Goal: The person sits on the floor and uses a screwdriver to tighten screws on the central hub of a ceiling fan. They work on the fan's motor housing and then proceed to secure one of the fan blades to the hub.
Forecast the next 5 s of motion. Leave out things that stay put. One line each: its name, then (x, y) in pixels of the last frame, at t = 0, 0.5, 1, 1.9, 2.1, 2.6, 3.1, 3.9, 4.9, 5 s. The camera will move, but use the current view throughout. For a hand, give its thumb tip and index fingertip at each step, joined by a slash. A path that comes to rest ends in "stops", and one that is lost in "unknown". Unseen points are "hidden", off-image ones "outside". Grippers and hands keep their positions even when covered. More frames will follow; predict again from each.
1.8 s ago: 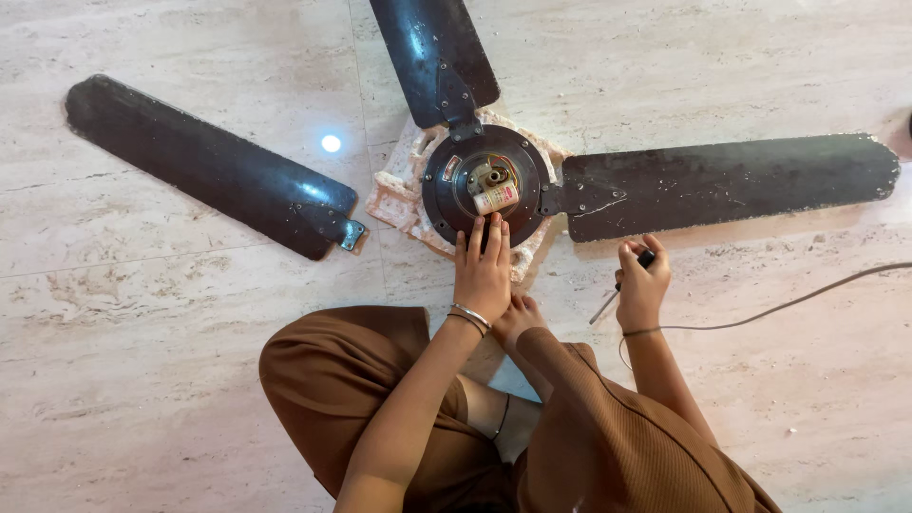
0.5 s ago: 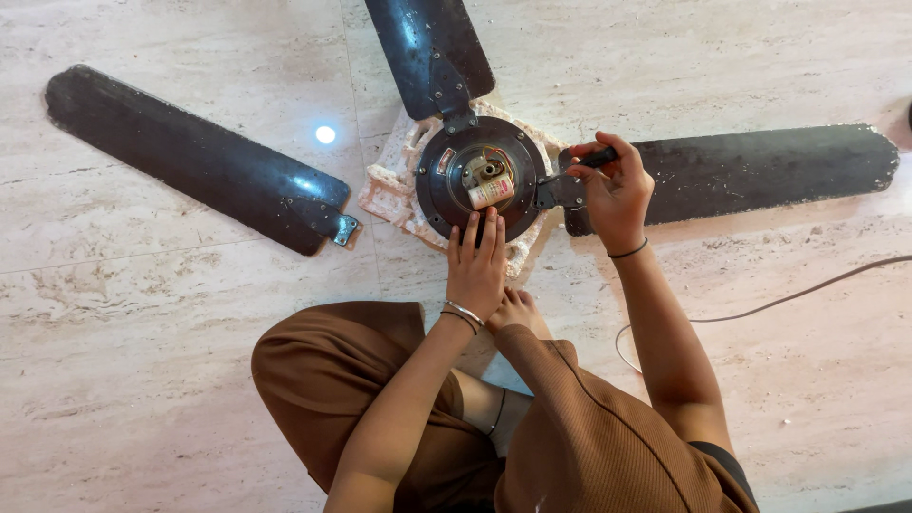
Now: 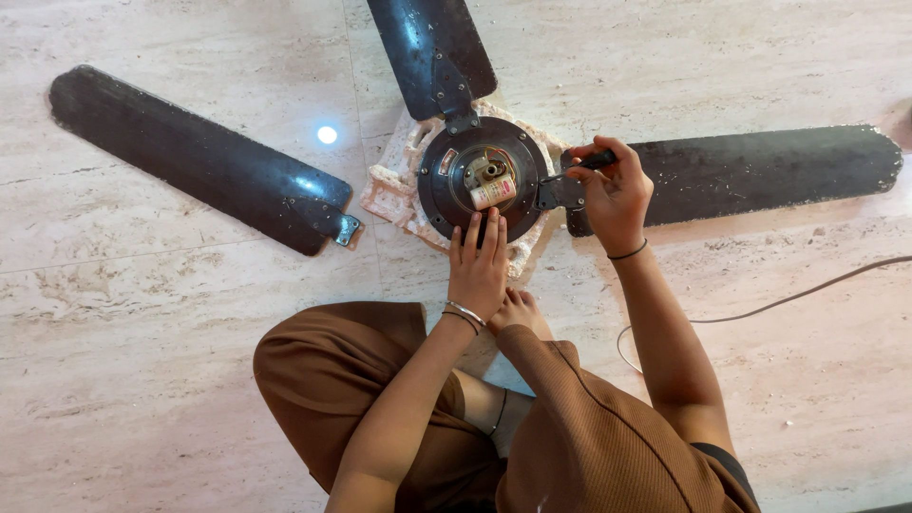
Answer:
black-handled screwdriver: (587, 164) (558, 176) (560, 172) (553, 177) (553, 177) (550, 180) hidden hidden (643, 282) (646, 277)
left hand: (506, 260)/(500, 219) (505, 256)/(500, 219) (506, 256)/(500, 217) (506, 257)/(500, 218) (505, 256)/(500, 219) (507, 258)/(500, 219) (505, 258)/(499, 221) (504, 260)/(498, 220) (517, 282)/(505, 220) (515, 276)/(507, 219)
right hand: (584, 163)/(595, 139) (556, 164)/(576, 166) (580, 169)/(590, 170) (574, 174)/(585, 173) (573, 170)/(574, 159) (572, 174)/(583, 175) (577, 182)/(585, 192) (570, 180)/(578, 187) (652, 257)/(628, 257) (665, 257)/(638, 249)

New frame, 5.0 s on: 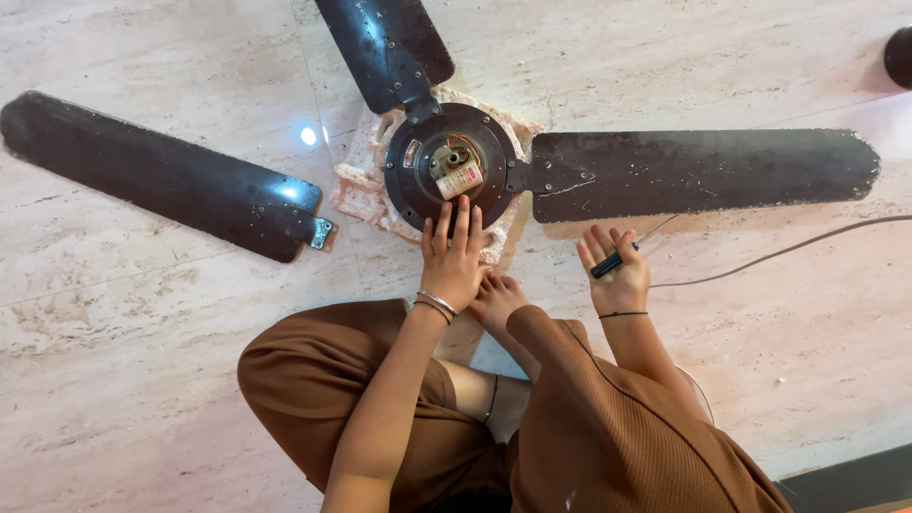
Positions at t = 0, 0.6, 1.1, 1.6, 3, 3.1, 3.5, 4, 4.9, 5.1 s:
black-handled screwdriver: (621, 255) (632, 247) (649, 199) (644, 203) (553, 214) (552, 213) (556, 213) (565, 224) (565, 222) (554, 222)
black ceiling fan with two attached blades: (450, 168) (450, 168) (458, 169) (456, 166) (459, 176) (458, 176) (459, 175) (462, 183) (458, 187) (452, 184)
white styrofoam block: (372, 185) (372, 185) (372, 185) (382, 181) (412, 241) (412, 241) (412, 240) (412, 249) (412, 254) (387, 231)
left hand: (490, 265)/(475, 209) (487, 258)/(476, 213) (463, 246)/(447, 209) (378, 204)/(365, 178) (381, 193)/(381, 171) (382, 193)/(383, 172) (388, 185)/(389, 182) (381, 184)/(386, 181) (389, 190)/(382, 190) (412, 263)/(401, 260)
right hand: (638, 233)/(612, 227) (651, 223)/(619, 221) (666, 175)/(641, 172) (658, 182)/(633, 178) (539, 212)/(539, 202) (538, 212)/(539, 203) (541, 216)/(541, 207) (549, 225)/(542, 222) (552, 223)/(548, 228) (544, 218)/(541, 224)

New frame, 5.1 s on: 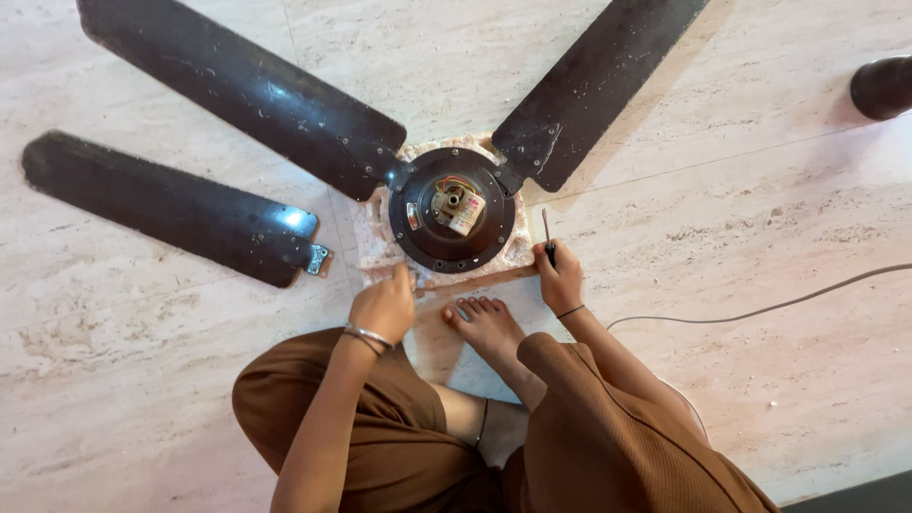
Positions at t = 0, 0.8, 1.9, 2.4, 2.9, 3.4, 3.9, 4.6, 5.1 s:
black-handled screwdriver: (549, 247) (505, 298) (619, 259) (619, 265) (618, 270) (617, 274) (616, 281) (614, 288) (599, 309)
left hand: (408, 286)/(397, 282) (450, 309)/(441, 311) (472, 303)/(466, 305) (474, 303)/(468, 304) (472, 302)/(467, 304) (471, 302)/(467, 304) (470, 303)/(467, 306) (470, 303)/(468, 306) (477, 299)/(471, 298)
right hand: (539, 243)/(536, 249) (496, 296)/(503, 280) (598, 248)/(608, 254) (596, 252)/(606, 259) (591, 257)/(601, 264) (589, 260)/(595, 268) (586, 268)/(594, 276) (586, 274)/(592, 282) (587, 296)/(593, 303)

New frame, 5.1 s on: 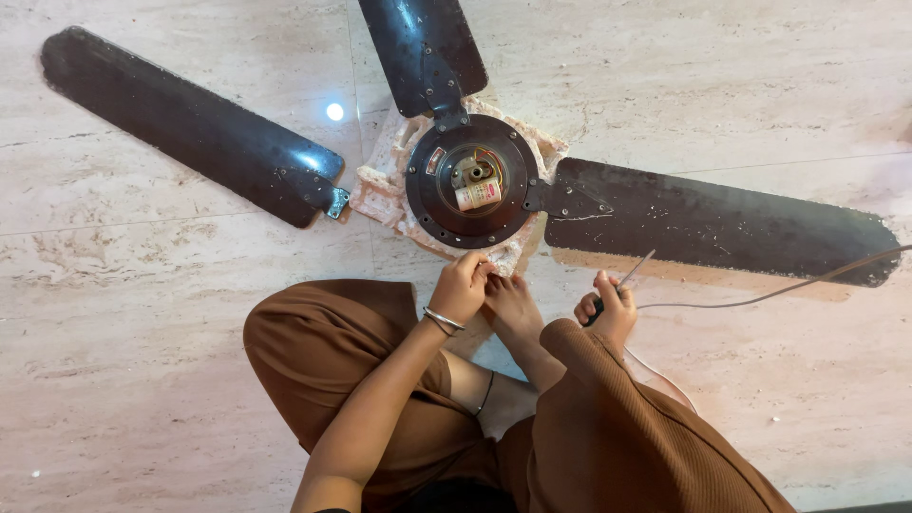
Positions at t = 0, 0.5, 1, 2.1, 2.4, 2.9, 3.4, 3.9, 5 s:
black-handled screwdriver: (616, 289) (517, 269) (519, 249) (565, 187) (568, 183) (553, 174) (554, 178) (553, 182) (622, 224)
left hand: (493, 263)/(487, 261) (504, 273)/(513, 264) (501, 263)/(508, 248) (498, 273)/(508, 270) stops
right hand: (606, 275)/(610, 282) (514, 275)/(510, 258) (509, 254)/(511, 243) (542, 204)/(557, 203) (541, 206)/(558, 200) (540, 203)/(551, 199) (538, 207)/(551, 202) (540, 205)/(551, 203) (606, 249)/(611, 205)

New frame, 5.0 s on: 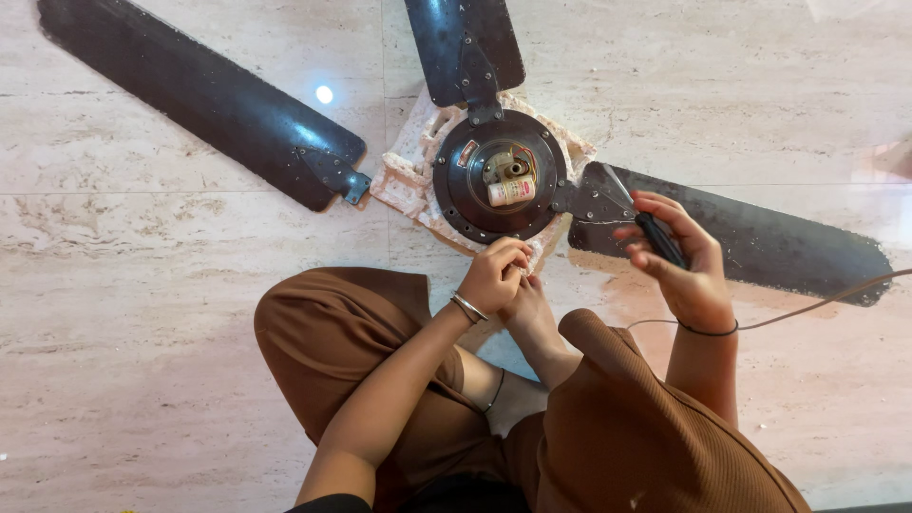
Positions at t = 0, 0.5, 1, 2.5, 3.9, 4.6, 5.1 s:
black-handled screwdriver: (648, 225) (609, 226) (602, 225) (628, 269) (615, 239) (614, 246) (622, 251)
right hand: (632, 248)/(637, 206) (598, 227)/(605, 215) (590, 224)/(596, 212) (561, 219)/(569, 204) (554, 207)/(559, 207) (555, 208)/(557, 199) (554, 207)/(562, 193)

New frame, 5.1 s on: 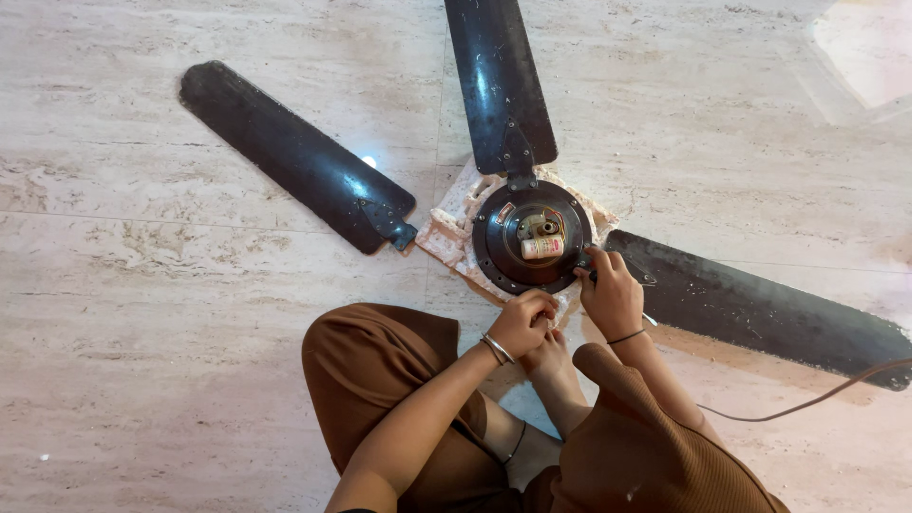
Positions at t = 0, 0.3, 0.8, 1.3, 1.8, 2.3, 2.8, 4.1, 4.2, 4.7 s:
black-handled screwdriver: (644, 315) (645, 304) (640, 300) (641, 307) (644, 310) (648, 309) (651, 302) (635, 263) stops
right hand: (581, 269)/(588, 258) (586, 270)/(587, 268) (583, 265)/(588, 270) (590, 274)/(589, 262) (585, 273)/(588, 261) (589, 273)/(589, 264) (585, 266)/(592, 268) (616, 258)/(644, 255) stops

